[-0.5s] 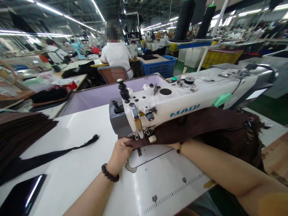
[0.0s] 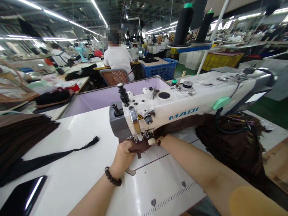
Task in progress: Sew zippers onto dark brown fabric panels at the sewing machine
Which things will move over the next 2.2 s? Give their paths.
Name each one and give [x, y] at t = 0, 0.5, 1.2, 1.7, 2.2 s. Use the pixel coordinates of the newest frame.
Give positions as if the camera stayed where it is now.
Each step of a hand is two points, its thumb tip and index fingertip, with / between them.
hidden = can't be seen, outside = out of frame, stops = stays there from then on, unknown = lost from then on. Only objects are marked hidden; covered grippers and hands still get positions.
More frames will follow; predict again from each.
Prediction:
dark brown fabric panel with zipper: [164, 131] [176, 145] [176, 140] [175, 138] [177, 136]
left hand: [135, 148]/[141, 149] [143, 150]/[145, 151] [145, 162]/[140, 151] [146, 165]/[141, 147] [148, 165]/[139, 146]

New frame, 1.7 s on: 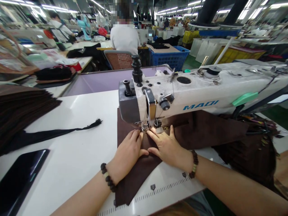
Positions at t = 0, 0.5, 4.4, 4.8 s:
dark brown fabric panel with zipper: [181, 131] [183, 129] [173, 133] [177, 127]
left hand: [148, 152]/[144, 135] [149, 153]/[142, 134] [150, 147]/[143, 134] [149, 147]/[143, 134]
right hand: [147, 149]/[146, 133] [153, 144]/[151, 131] unknown

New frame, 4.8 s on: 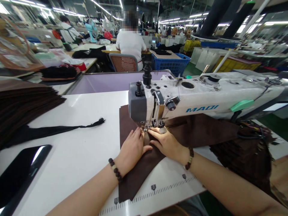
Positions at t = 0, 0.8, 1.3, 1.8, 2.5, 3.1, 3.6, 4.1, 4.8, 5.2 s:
dark brown fabric panel with zipper: [178, 130] [178, 129] [177, 129] [177, 129] [162, 161] [157, 170] [156, 169] [156, 167] [160, 175] [161, 183]
left hand: [150, 148]/[144, 134] [151, 146]/[144, 134] [151, 143]/[145, 133] [151, 142]/[144, 134] [140, 142]/[143, 143] [147, 148]/[148, 140] [148, 147]/[150, 139] [145, 145]/[148, 138] outside/[151, 208] outside
right hand: [152, 141]/[148, 132] [152, 140]/[148, 133] [151, 138]/[148, 133] [151, 137]/[150, 136] [181, 197]/[178, 193] [154, 147]/[149, 135] [154, 147]/[148, 135] [153, 144]/[148, 132] [158, 148]/[151, 153] [168, 179]/[159, 167]

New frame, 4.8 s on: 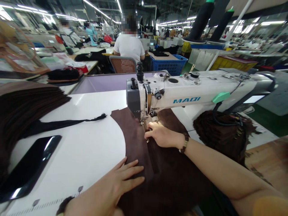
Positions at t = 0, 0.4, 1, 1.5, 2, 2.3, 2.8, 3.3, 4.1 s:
dark brown fabric panel with zipper: [153, 156] [154, 163] [152, 167] [160, 143] [161, 144] [158, 145] [153, 162] [152, 163] [152, 161]
left hand: outside/[145, 180] [109, 208]/[140, 193] [129, 198]/[142, 198] [155, 182]/[155, 178] [155, 181]/[156, 182] [155, 181]/[153, 187] [107, 165]/[109, 172] [148, 185]/[150, 173] [150, 182]/[151, 159]
right hand: [152, 136]/[146, 141] [159, 158]/[152, 150] outside/[154, 178] [178, 176]/[167, 162] [179, 179]/[168, 163] [174, 185]/[162, 165] outside/[153, 187] [152, 155]/[147, 147] [154, 152]/[148, 142]

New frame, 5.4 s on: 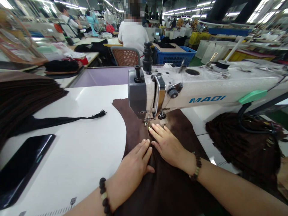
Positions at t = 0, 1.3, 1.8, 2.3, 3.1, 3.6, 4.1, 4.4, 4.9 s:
dark brown fabric panel with zipper: [155, 156] [155, 151] [154, 146] [151, 138] [151, 128] [150, 126] [150, 126] [150, 126] [156, 139]
left hand: [151, 169]/[151, 149] [151, 167]/[152, 151] [150, 160]/[151, 144] [150, 155]/[151, 145] [149, 144]/[150, 136] [149, 136]/[149, 130] [148, 134]/[149, 129] [147, 133]/[148, 128] [136, 130]/[139, 128]
right hand: [154, 141]/[149, 130] [155, 139]/[150, 126] [153, 133]/[151, 126] [157, 140]/[151, 128] [154, 132]/[151, 127] [155, 127]/[151, 127] [155, 125]/[151, 127] [155, 126]/[151, 127] [160, 157]/[161, 138]

